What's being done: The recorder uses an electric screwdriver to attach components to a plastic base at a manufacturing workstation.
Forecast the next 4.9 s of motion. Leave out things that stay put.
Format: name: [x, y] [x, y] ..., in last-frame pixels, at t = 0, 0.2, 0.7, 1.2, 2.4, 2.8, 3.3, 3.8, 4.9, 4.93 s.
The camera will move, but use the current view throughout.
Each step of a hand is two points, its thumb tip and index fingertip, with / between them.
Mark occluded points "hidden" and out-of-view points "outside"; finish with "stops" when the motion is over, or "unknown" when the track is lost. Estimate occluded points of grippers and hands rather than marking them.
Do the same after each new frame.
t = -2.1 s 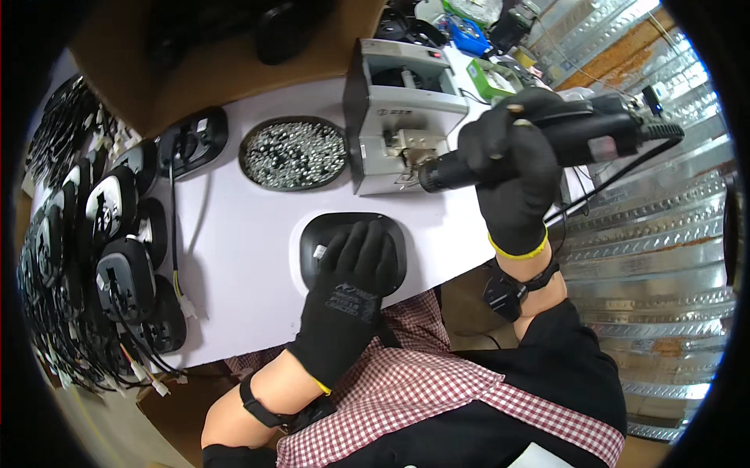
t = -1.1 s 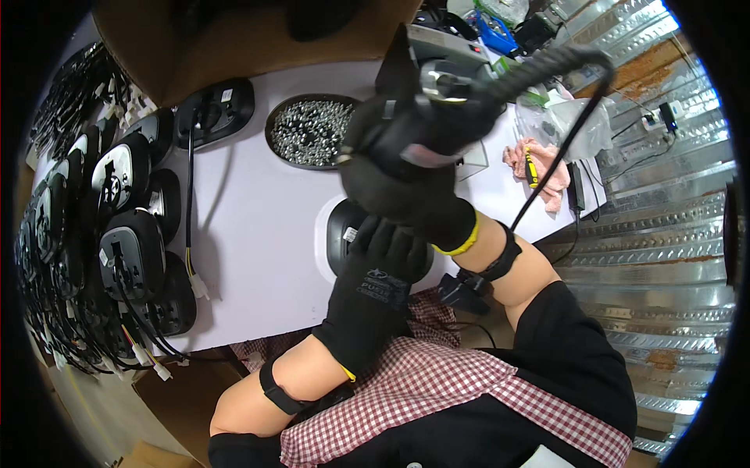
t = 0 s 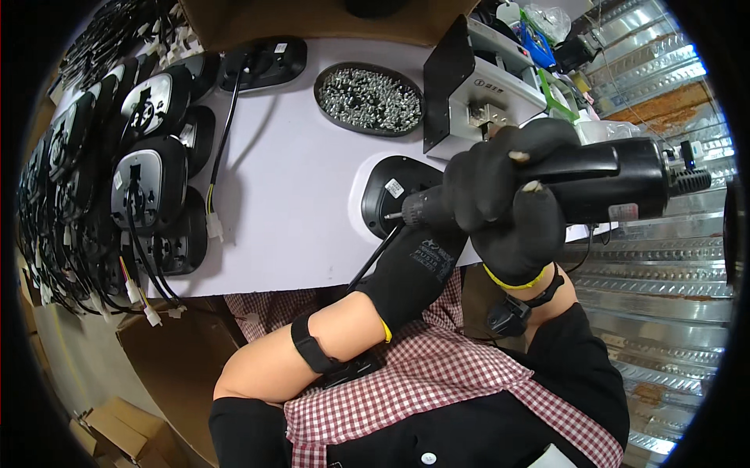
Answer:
black electric screwdriver: [551, 190] [523, 193] [481, 205] [600, 184] [563, 183] [559, 172] [582, 155] [588, 152] [640, 304] [639, 304]
black plastic base with cable: [408, 199] [407, 200] [400, 198] [408, 208] [419, 212] stops
small silver screw: hidden hidden hidden hidden hidden hidden hidden [409, 145] [463, 220] [465, 222]
left hand: [448, 252]/[461, 233] [448, 255]/[464, 242] [459, 226]/[466, 193] [448, 269]/[472, 223] [341, 81]/[338, 72] [345, 73]/[348, 66] [384, 130]/[395, 129] [384, 128]/[402, 136] [453, 217]/[468, 201] [454, 219]/[471, 203]
right hand: [533, 185]/[515, 144] [487, 190]/[479, 145] [405, 235]/[419, 193] [609, 185]/[606, 146] [564, 171]/[562, 149] [564, 158]/[559, 139] [607, 148]/[596, 124] [612, 144]/[599, 122] [662, 306]/[664, 269] [663, 309]/[657, 273]

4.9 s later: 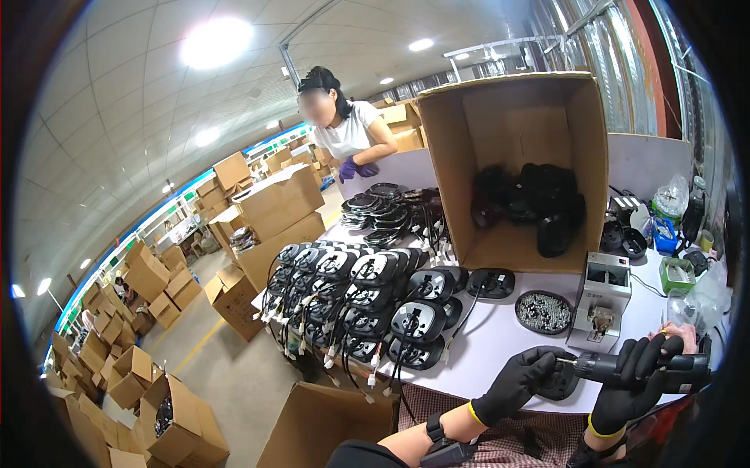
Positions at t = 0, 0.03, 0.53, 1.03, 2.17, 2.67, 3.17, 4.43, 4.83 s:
black electric screwdriver: [642, 372] [643, 373] [632, 351] [620, 325] [611, 327] [589, 326] [579, 321] [587, 325] [596, 326]
small silver screw: [558, 359] [558, 360] [554, 355] hidden [561, 340] [543, 344] [541, 342] hidden hidden
left hand: [549, 353]/[565, 353] [549, 353]/[566, 353] [543, 352]/[552, 352] [538, 353]/[544, 352] [537, 388]/[530, 370] [538, 390]/[535, 374] [544, 383]/[543, 371] [551, 377]/[552, 362] [555, 374]/[553, 361]
right hand: [660, 366]/[665, 345] [661, 367]/[663, 351] [649, 343]/[653, 323] [641, 325]/[641, 296] [633, 310]/[625, 297] [606, 308]/[597, 291] [592, 308]/[579, 292] [570, 327]/[581, 304] [583, 329]/[593, 310]

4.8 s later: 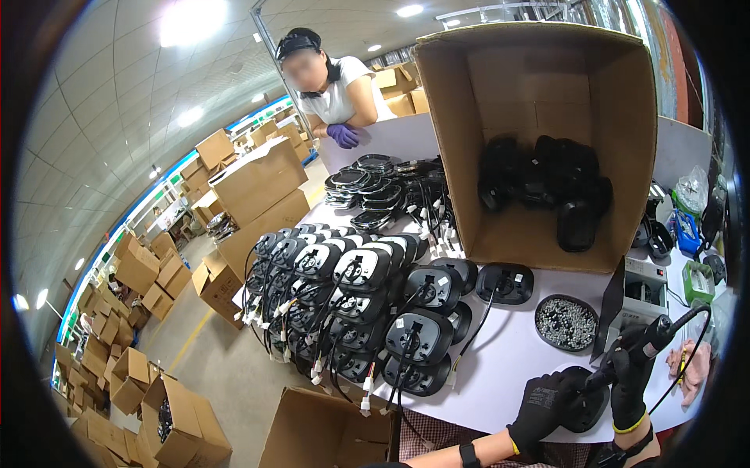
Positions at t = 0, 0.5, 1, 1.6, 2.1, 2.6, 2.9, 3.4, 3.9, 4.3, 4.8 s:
black electric screwdriver: [629, 355] [628, 354] [628, 353] [645, 349] [623, 359] [630, 341] [631, 340] [631, 353] [644, 356] [619, 344] [609, 337]
left hand: [575, 398]/[574, 383] [579, 395]/[581, 376] [577, 393]/[574, 381] [572, 403]/[557, 396] [561, 416]/[568, 401] [561, 414]/[570, 398] [560, 413]/[570, 399] [568, 413]/[569, 404] [549, 421]/[555, 408] [547, 405]/[557, 388] [624, 456]/[639, 443]
right hand: [615, 356]/[628, 335] [613, 356]/[625, 335] [613, 352]/[626, 331] [632, 345]/[633, 335] [640, 346]/[633, 329] [643, 318]/[634, 304] [646, 316]/[636, 305] [646, 338]/[637, 325] [603, 369]/[611, 350] [601, 355]/[611, 318] [588, 348]/[597, 327]

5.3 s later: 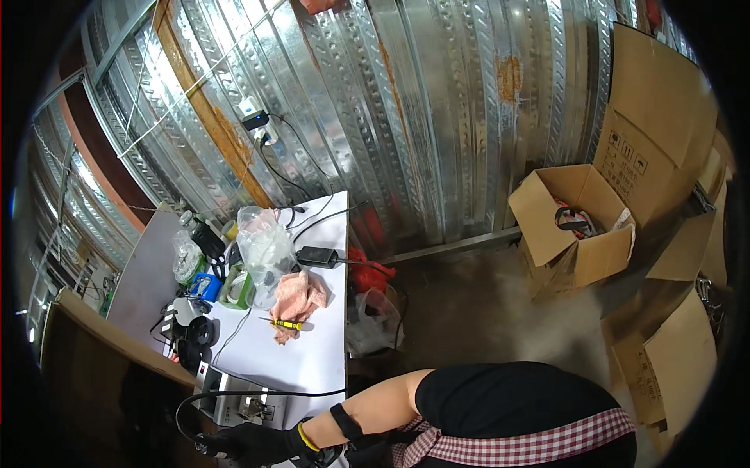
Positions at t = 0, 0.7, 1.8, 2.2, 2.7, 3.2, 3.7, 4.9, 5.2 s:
black electric screwdriver: [223, 446] [255, 436] [232, 444] [244, 412] [274, 390] [274, 391] [271, 389] [263, 427] [269, 433]
left hand: [420, 376]/[411, 362] [306, 465]/[290, 466] [325, 457]/[309, 458] [307, 460]/[296, 462] [308, 451]/[297, 441] [308, 451]/[296, 441] [278, 460]/[282, 460] [289, 467]/[300, 459] [291, 466]/[303, 457]
right hand: [239, 464]/[197, 436] [254, 450]/[242, 443] [234, 451]/[222, 446] [236, 410]/[223, 402] [265, 395]/[254, 383] [265, 397]/[256, 388] [260, 391]/[250, 380] [253, 419]/[248, 404] [261, 431]/[259, 413]

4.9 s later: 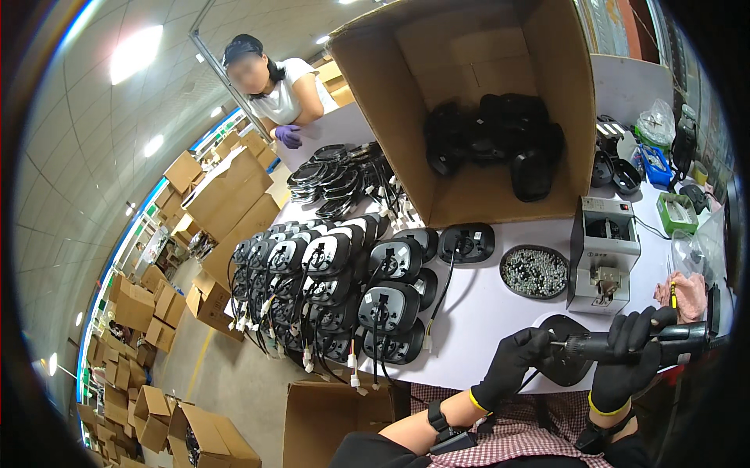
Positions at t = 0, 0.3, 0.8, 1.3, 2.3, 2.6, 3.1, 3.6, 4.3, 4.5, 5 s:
black electric screwdriver: [635, 345] [634, 358] [637, 350] [648, 335] [603, 310] [591, 302] [588, 317] [587, 314] [605, 311] [621, 307] [617, 305]
small silver screw: [553, 343] [553, 344] [553, 343] [553, 338] [553, 325] [547, 322] [546, 324] [545, 323] [552, 330] [557, 335] [563, 328]
left hand: [542, 334]/[550, 343] [543, 335]/[552, 346] [543, 332]/[549, 342] [532, 353]/[524, 335] [546, 367]/[556, 347] [546, 368]/[554, 350] [542, 370]/[561, 347] [547, 367]/[557, 351] [550, 364]/[556, 352] [553, 362]/[556, 349] [561, 361]/[559, 349]
right hand: [651, 340]/[654, 319] [645, 358]/[650, 338] [651, 351]/[654, 327] [676, 346]/[682, 311] [625, 302]/[612, 283] [606, 300]/[595, 283] [600, 315]/[597, 293] [577, 316]/[590, 303] [595, 312]/[601, 300] [623, 301]/[624, 281] [628, 299]/[623, 288]

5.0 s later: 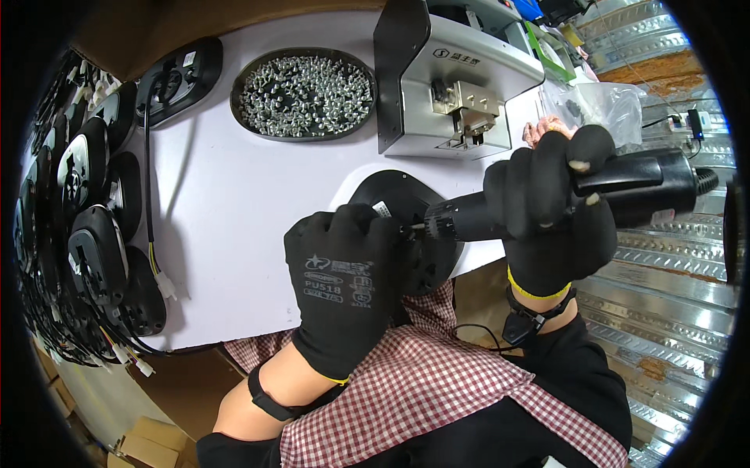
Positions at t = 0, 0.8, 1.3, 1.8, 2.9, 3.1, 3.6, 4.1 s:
black electric screwdriver: [562, 200] [557, 203] [559, 217] [553, 237] [541, 284] [536, 307] [565, 198] [546, 203]
black plastic base with cable: [402, 229] [397, 232] [399, 239] [404, 243] [405, 240] [404, 241] [427, 274] hidden
small silver screw: [407, 229] [403, 224] [409, 235] [407, 240] [382, 243] [376, 249] hidden hidden
left hand: [397, 249]/[390, 233] [382, 259]/[384, 247] [389, 267]/[386, 262] [411, 281]/[368, 257] [397, 283]/[401, 260] [401, 277]/[400, 261] [447, 298]/[422, 178] [557, 252]/[610, 121]
right hand: [596, 197]/[580, 163] [609, 210]/[597, 176] [617, 247]/[600, 207] [645, 270]/[597, 261] [531, 347]/[562, 281] [492, 355]/[523, 290] [470, 232]/[502, 130] [472, 211]/[476, 121]

